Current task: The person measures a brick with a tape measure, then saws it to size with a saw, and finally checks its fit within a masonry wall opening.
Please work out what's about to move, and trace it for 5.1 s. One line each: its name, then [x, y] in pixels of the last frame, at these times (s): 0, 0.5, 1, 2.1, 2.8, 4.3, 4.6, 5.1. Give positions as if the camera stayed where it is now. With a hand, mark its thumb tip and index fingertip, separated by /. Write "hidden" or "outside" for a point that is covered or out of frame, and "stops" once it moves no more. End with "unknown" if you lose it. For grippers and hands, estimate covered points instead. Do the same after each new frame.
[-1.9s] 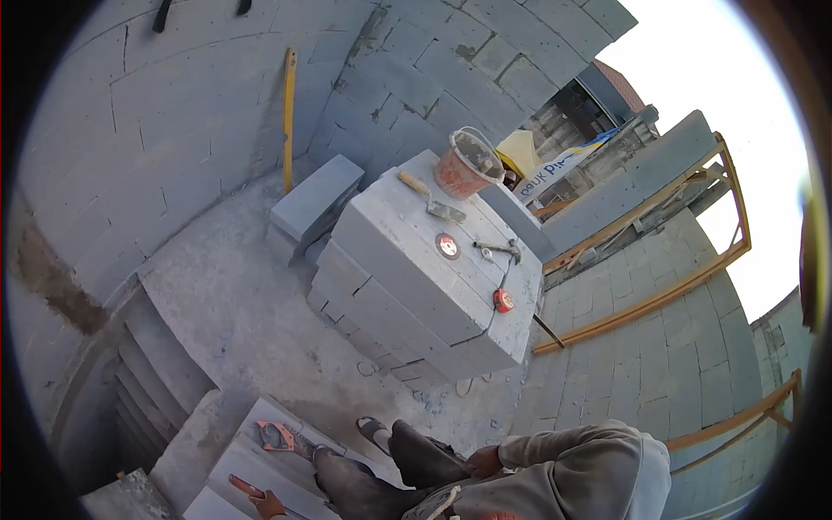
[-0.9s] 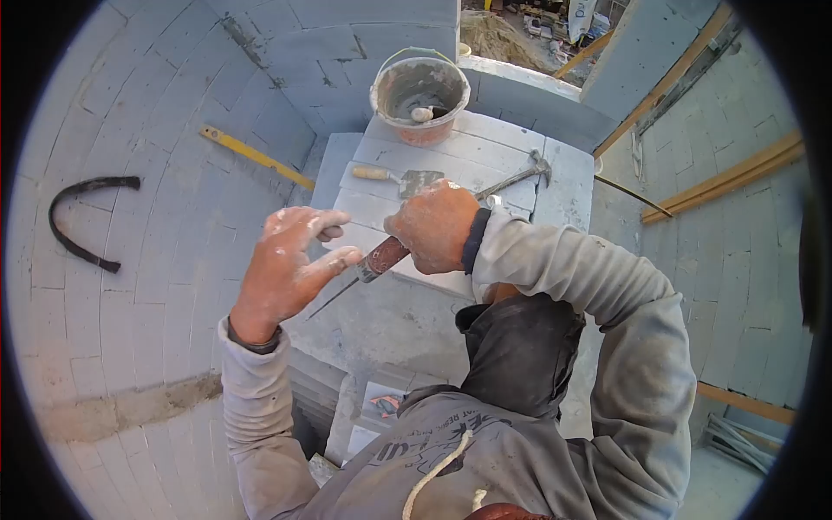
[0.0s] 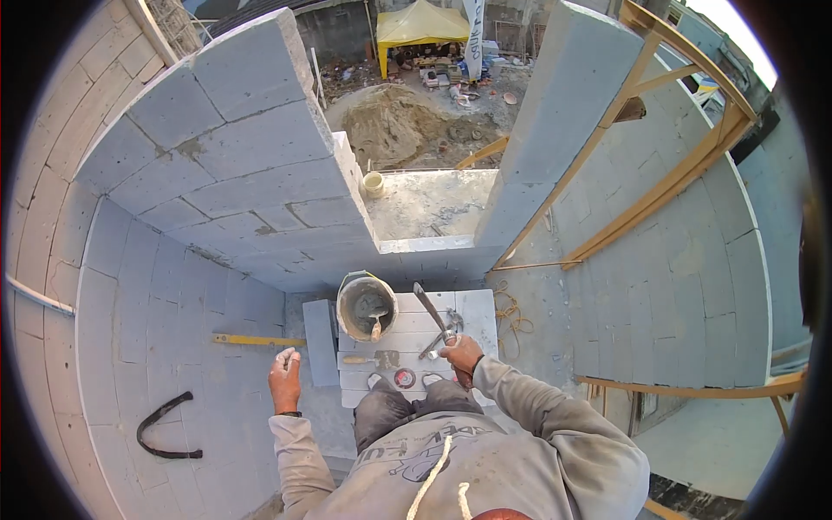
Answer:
machete with red-brown wooden handle: [442, 325] [432, 304] [451, 260] [289, 100] [263, 80] [314, 157] [339, 159] [300, 130]
left hand: [297, 356]/[294, 352] [266, 324]/[267, 321] [211, 277]/[214, 274] [205, 56]/[202, 47] stops
right hand: [443, 352]/[450, 349] [421, 330]/[433, 330] [433, 281]/[446, 285] [268, 106]/[287, 116] [245, 88]/[266, 90] [301, 164]/[306, 175] [346, 157]/[331, 167] [307, 125]/[296, 133]

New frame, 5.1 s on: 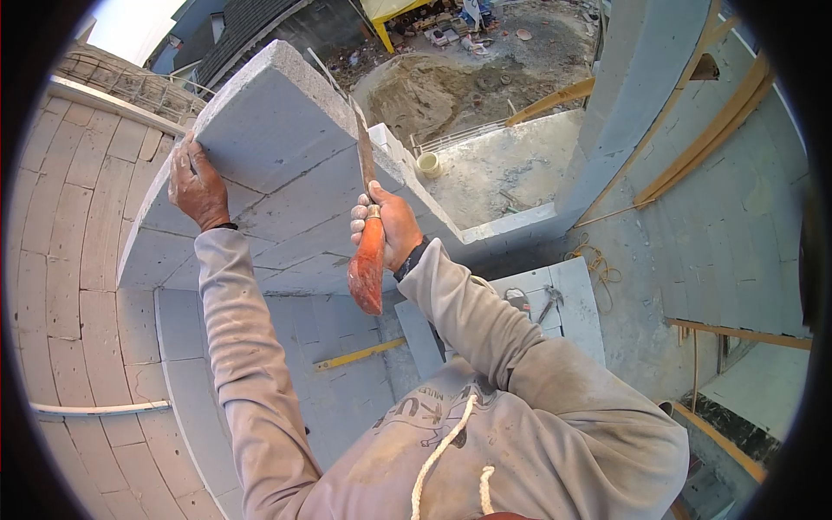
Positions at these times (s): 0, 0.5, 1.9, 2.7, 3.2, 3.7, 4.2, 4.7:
machete with red-brown wooden handle: [370, 192] [369, 189] [371, 190] [371, 192] [373, 196] [448, 237] [574, 344] [580, 394]
left hand: [196, 146]/[191, 134] [196, 144]/[191, 132] [197, 142]/[191, 132] [194, 144]/[189, 133] [196, 144]/[189, 133] [196, 142]/[192, 131] [196, 142]/[183, 139] [391, 294]/[376, 280]
right hand: [375, 182]/[367, 199] [374, 183]/[365, 200] [375, 183]/[368, 201] [373, 183]/[366, 202] [375, 181]/[369, 201] [442, 233]/[441, 243] [569, 343]/[573, 343] [575, 402]/[583, 399]

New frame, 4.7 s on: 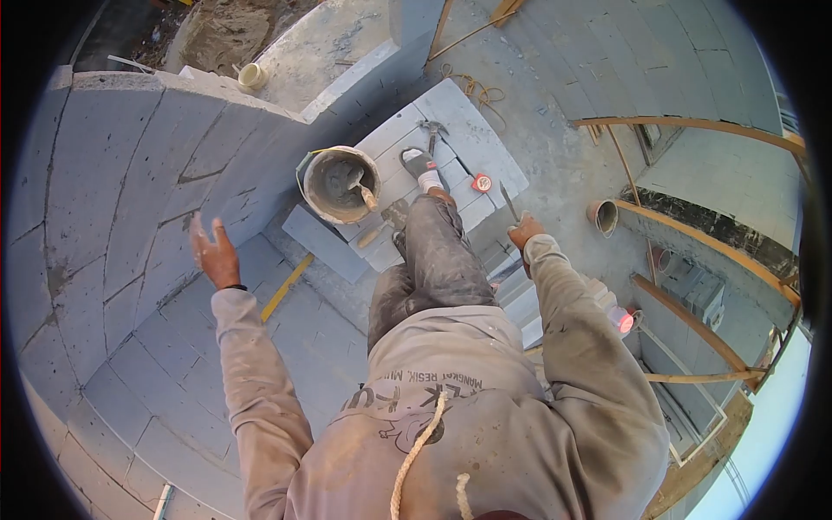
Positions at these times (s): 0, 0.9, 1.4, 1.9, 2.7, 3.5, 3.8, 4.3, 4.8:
machete with red-brown wooden handle: [516, 218] [421, 154] [421, 154] [421, 154] [421, 154] hidden hidden hidden hidden
red tape measure: [481, 183] [475, 172] [486, 172] [471, 94] hidden hidden hidden hidden hidden
left hand: [216, 220]/[195, 215] [419, 271]/[407, 266] [431, 251]/[414, 242] [477, 79]/[455, 82] unknown
right hand: [515, 230]/[523, 223] [467, 174]/[482, 168] [481, 166]/[490, 168] [489, 124]/[478, 82] unknown

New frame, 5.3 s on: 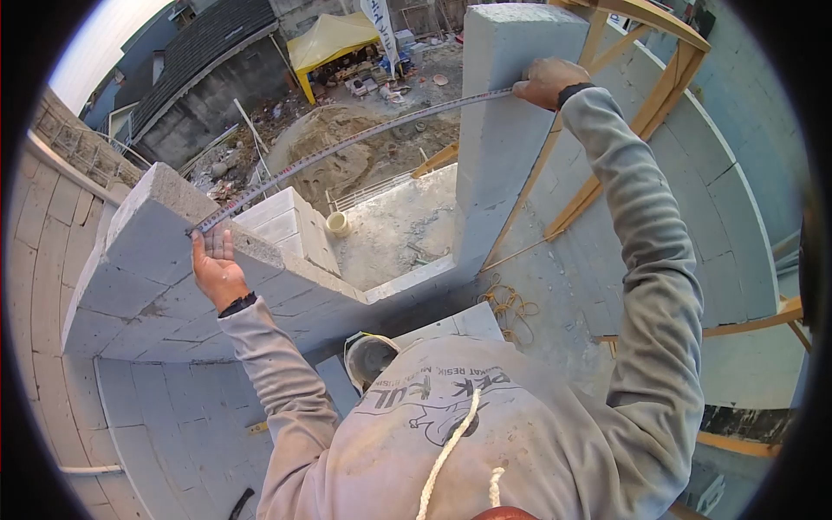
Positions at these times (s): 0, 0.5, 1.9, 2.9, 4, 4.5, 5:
red tape measure: [525, 88] [519, 90] [486, 87] [448, 243] [521, 413] [521, 414] [504, 408]
left hand: [194, 233]/[201, 227] [192, 233]/[197, 228] [194, 234]/[198, 234] [289, 252]/[293, 249] [377, 347]/[374, 349] [382, 426]/[379, 429] [302, 290]/[284, 264]
right hand: [522, 86]/[536, 83] [517, 85]/[530, 84] [510, 83]/[530, 83] [458, 256]/[459, 238] [506, 409]/[521, 409] [505, 402]/[522, 403] [491, 398]/[504, 397]

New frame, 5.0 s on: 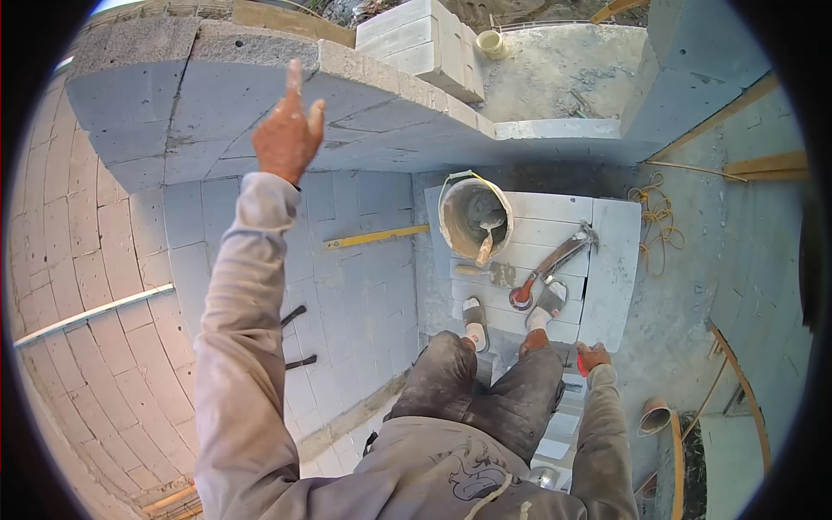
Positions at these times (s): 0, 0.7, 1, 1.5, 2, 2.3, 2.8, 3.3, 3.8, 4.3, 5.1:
machete with red-brown wooden handle: [543, 268] [543, 268] [543, 268] [543, 261] [421, 220] [260, 199] [210, 196] [198, 211] [156, 185] [230, 192] [255, 194]
red tape measure: [584, 364] [590, 309] [588, 295] stops
left hand: [323, 103]/[292, 64] [468, 338]/[462, 322] [457, 328]/[450, 316] [448, 327]/[439, 318] [349, 216]/[338, 201] [206, 214]/[197, 200] [88, 217]/[83, 202] unknown
right hand: [578, 343]/[593, 348] [588, 297]/[604, 305] [570, 278]/[583, 277] [528, 280]/[535, 283] [433, 221]/[448, 219] [282, 197]/[306, 185] [241, 185]/[254, 176] [262, 190]/[274, 190] [204, 167]/[222, 170] [273, 187]/[298, 171] [290, 195]/[311, 182]

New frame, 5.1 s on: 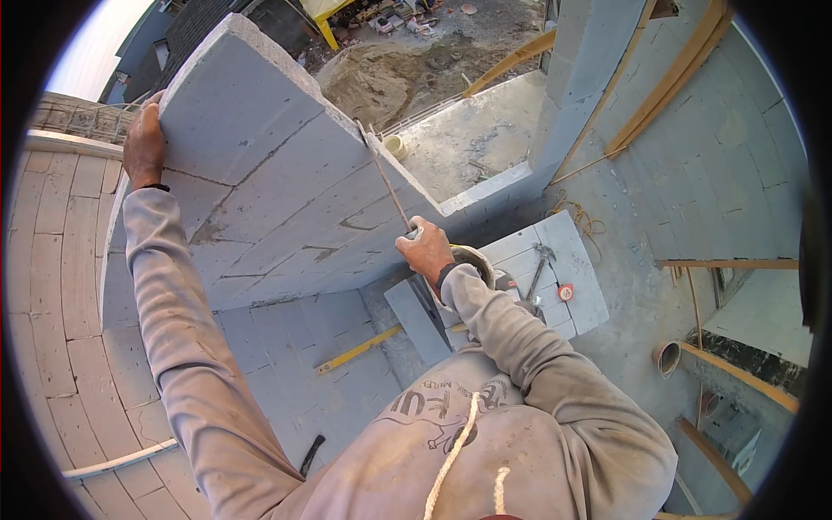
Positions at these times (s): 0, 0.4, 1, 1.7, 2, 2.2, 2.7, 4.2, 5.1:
machete with red-brown wooden handle: [407, 224] [411, 218] [445, 240] [375, 184] [345, 173] [346, 166] [348, 164] [168, 94] [217, 80]
right hand: [402, 241]/[408, 232] [405, 235]/[413, 228] [439, 260]/[447, 251] [382, 184]/[373, 200] [350, 176]/[341, 189] [354, 167]/[344, 180] [351, 164]/[343, 178] [145, 124]/[187, 84] [206, 108]/[250, 83]

